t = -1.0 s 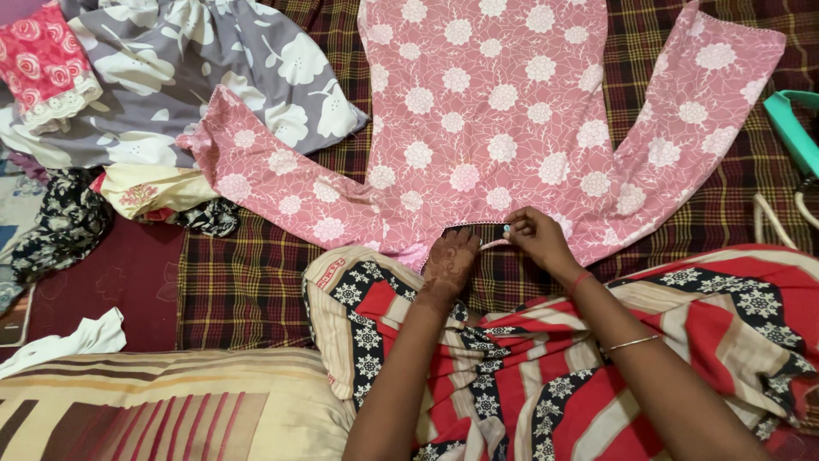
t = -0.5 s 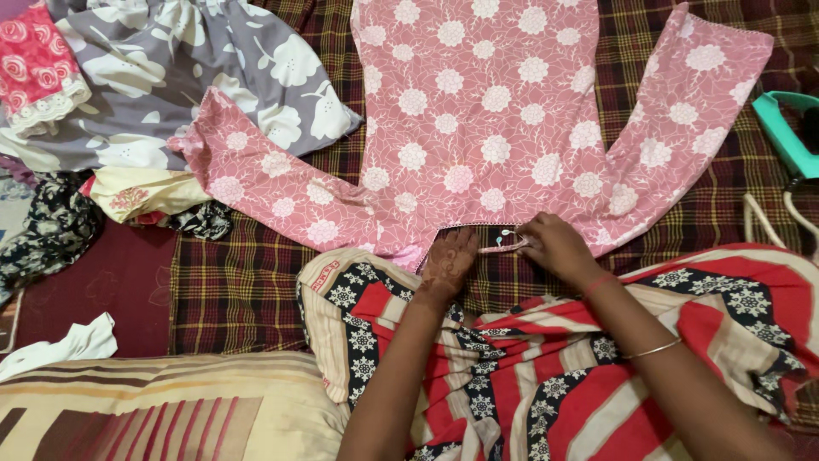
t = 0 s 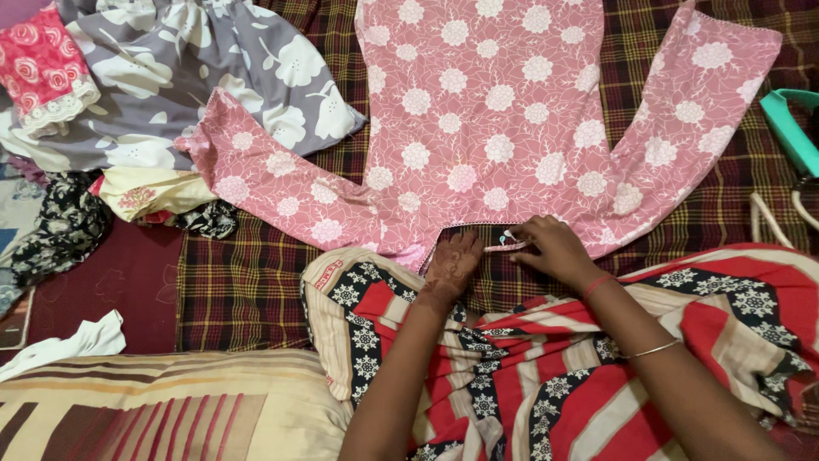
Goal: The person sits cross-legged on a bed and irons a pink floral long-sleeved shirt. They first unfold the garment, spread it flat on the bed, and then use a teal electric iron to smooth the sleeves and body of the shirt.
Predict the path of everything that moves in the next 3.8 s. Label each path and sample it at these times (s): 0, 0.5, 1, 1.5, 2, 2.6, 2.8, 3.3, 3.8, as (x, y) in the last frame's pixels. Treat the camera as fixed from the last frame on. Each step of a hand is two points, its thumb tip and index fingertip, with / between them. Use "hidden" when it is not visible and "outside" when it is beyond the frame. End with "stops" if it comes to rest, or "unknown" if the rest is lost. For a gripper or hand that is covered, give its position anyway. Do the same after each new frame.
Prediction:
teal electric iron: (796, 131) (796, 131) (796, 131) (796, 131) outside outside outside (730, 112) (687, 139)
left hand: (467, 259)/(476, 243) (470, 254)/(481, 237) (574, 230)/(573, 201) (638, 244)/(623, 193) (635, 245)/(624, 196) (629, 250)/(632, 199) (616, 256)/(613, 208) (597, 266)/(577, 225) (596, 245)/(565, 182)
right hand: (512, 257)/(514, 231) (508, 257)/(506, 237) (628, 220)/(632, 194) (770, 154)/(792, 138) (790, 145)/(803, 123) outside outside (775, 89)/(779, 79) (717, 122)/(728, 105)

